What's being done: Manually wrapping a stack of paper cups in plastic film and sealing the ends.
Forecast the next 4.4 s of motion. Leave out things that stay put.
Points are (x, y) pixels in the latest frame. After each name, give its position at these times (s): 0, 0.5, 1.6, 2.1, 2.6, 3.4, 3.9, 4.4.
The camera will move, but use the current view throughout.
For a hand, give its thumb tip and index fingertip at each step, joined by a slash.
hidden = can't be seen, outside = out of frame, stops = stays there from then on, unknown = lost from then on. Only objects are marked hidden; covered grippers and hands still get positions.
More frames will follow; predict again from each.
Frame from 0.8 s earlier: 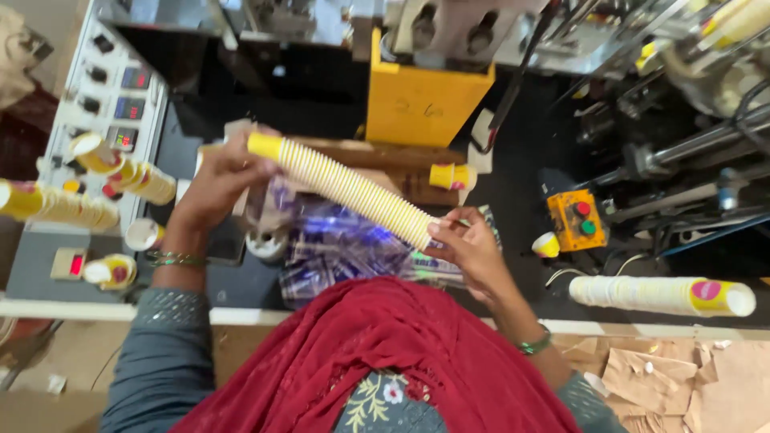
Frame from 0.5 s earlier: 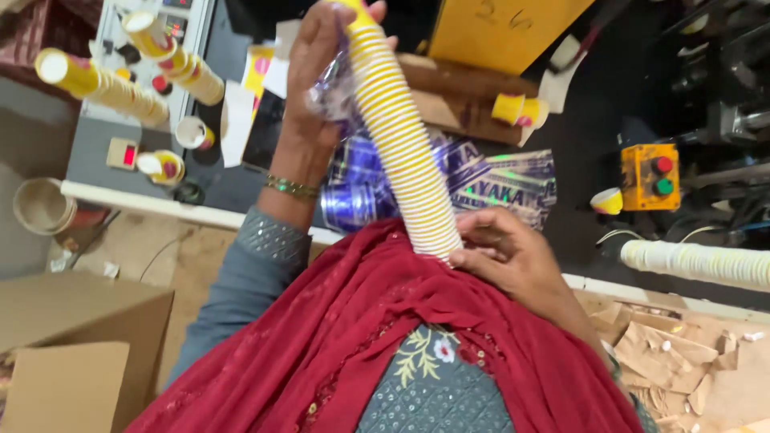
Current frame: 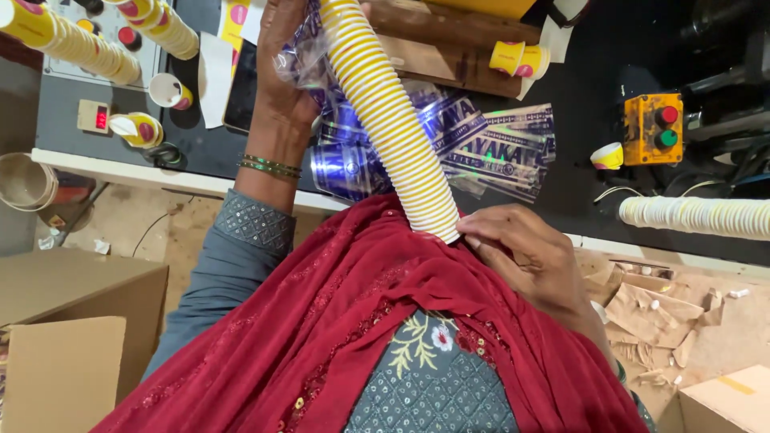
long stack of yellow paper cups: (387, 114) (385, 118) (387, 114) (387, 112) (370, 104) (366, 109) (368, 117) (379, 124)
clear plastic sleeve with blue print: (303, 54) (300, 60) (310, 58) (306, 54) (292, 55) (294, 63) (293, 73) (297, 79)
left hand: outside (285, 5)/outside outside outside outside outside outside outside
right hand: (475, 245)/(466, 224) (469, 246)/(455, 221) (446, 239)/(445, 199) (438, 229)/(436, 184) (424, 223)/(420, 174) (407, 211)/(409, 150) (401, 201)/(408, 126) (399, 189)/(411, 111)

